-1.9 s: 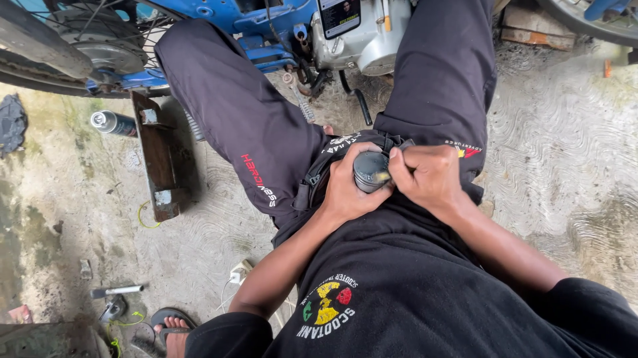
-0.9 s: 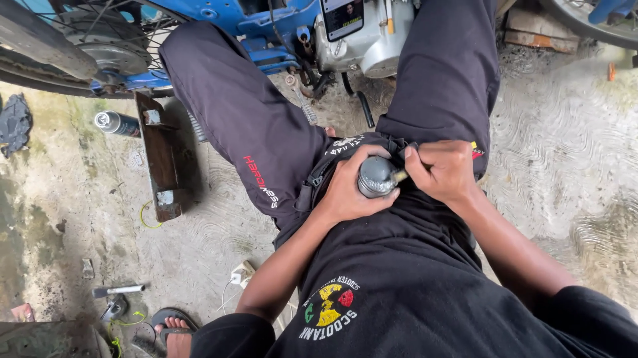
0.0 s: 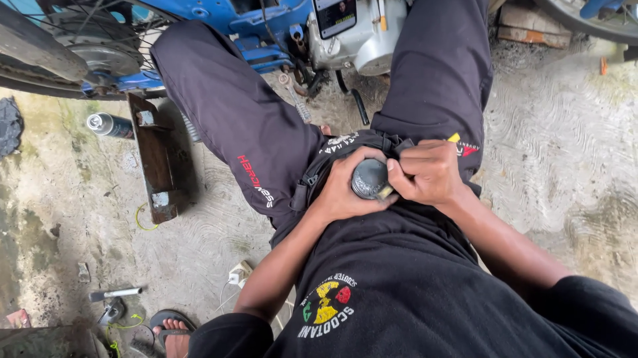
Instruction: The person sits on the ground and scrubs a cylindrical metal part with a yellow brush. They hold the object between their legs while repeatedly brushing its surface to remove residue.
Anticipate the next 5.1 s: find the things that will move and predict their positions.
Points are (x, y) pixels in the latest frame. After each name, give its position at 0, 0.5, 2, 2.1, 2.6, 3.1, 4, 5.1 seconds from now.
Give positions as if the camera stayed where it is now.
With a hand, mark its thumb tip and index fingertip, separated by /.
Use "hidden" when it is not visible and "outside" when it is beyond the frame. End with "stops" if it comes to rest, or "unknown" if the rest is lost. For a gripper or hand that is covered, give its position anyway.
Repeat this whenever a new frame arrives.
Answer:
right hand: (390, 155)/(421, 183) (400, 153)/(427, 181) (389, 159)/(419, 185) (401, 146)/(425, 174) (387, 161)/(416, 187) (394, 157)/(421, 183) (398, 153)/(424, 180) (400, 149)/(424, 177)

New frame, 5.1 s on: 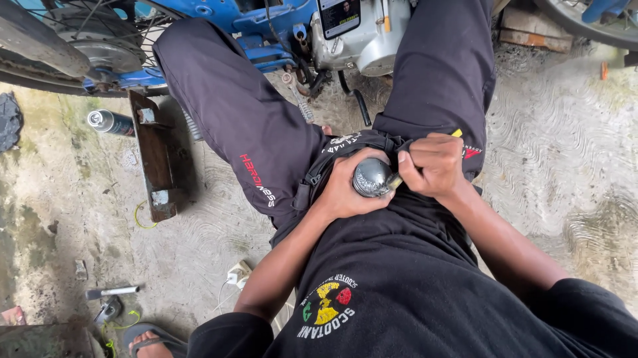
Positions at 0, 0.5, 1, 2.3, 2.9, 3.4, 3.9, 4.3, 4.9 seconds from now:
yellow-handled brush tool: (423, 160) (422, 160) (422, 162) (424, 162) (425, 158) (427, 154) (426, 149) (428, 143) (420, 152)
right hand: (401, 149)/(425, 177) (400, 147)/(424, 176) (399, 151)/(423, 179) (398, 151)/(422, 181) (402, 145)/(427, 174) (406, 138)/(428, 170) (399, 137)/(427, 167) (394, 140)/(430, 161) (385, 153)/(420, 172)

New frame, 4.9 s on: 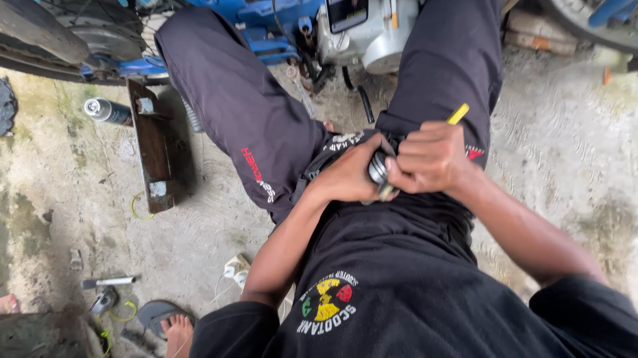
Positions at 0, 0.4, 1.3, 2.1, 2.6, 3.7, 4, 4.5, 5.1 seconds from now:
cylindrical metal piston: (379, 169) (382, 168) (380, 169) (380, 166) (380, 167) (376, 178) (377, 176) (382, 186) (382, 187)
yellow-handled brush tool: (426, 150) (431, 137) (426, 140) (419, 136) (425, 137) (416, 155) (407, 147) (410, 129) (408, 131)
left hand: (391, 193)/(389, 158) (394, 189)/(391, 155) (390, 190)/(389, 157) (391, 185)/(387, 156) (389, 189)/(389, 157) (387, 202)/(391, 158) (388, 197)/(392, 163) (384, 209)/(390, 188) (383, 212)/(385, 190)
right hand: (390, 150)/(425, 170) (399, 134)/(432, 156) (393, 143)/(430, 161) (387, 139)/(424, 156) (392, 141)/(429, 158) (383, 153)/(421, 168) (377, 150)/(411, 166) (379, 135)/(416, 149) (377, 143)/(411, 152)

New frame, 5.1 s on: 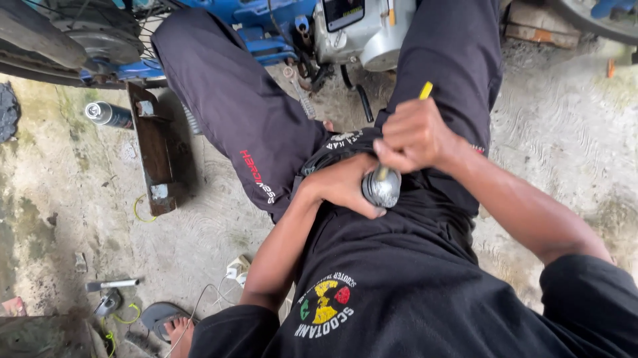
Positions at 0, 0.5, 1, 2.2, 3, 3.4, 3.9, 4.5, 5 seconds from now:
cylindrical metal piston: (381, 187) (381, 189) (378, 193) (381, 190) (377, 192) (376, 173) stops
yellow-handled brush tool: (406, 131) (403, 136) (399, 153) (399, 142) (399, 151) (438, 142) (433, 145) (429, 151) (428, 146)
left hand: (382, 212)/(384, 190) (383, 207)/(384, 189) (379, 211)/(380, 193) (384, 211)/(380, 190) (378, 211)/(378, 191) (395, 190)/(391, 157) stops
right hand: (375, 144)/(410, 151) (374, 143)/(410, 155) (370, 171)/(406, 174) (369, 157)/(406, 163) (367, 172)/(403, 175) (414, 128)/(442, 161) (403, 135)/(436, 163) (403, 142)/(433, 169) (405, 134)/(432, 165)

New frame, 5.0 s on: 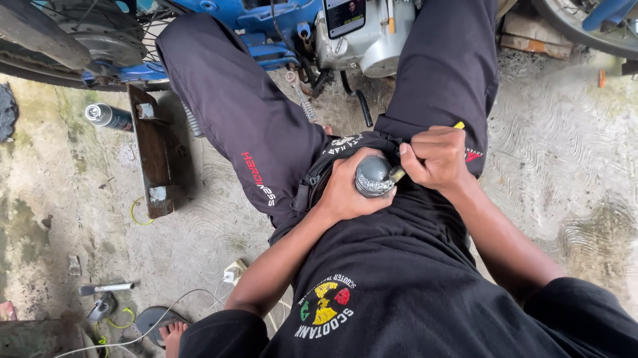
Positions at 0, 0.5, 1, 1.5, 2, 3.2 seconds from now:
yellow-handled brush tool: (427, 151) (421, 164) (429, 165) (429, 155) stops
right hand: (404, 139)/(430, 169) (395, 154)/(424, 182) (403, 154)/(431, 184) (404, 144)/(428, 172) stops

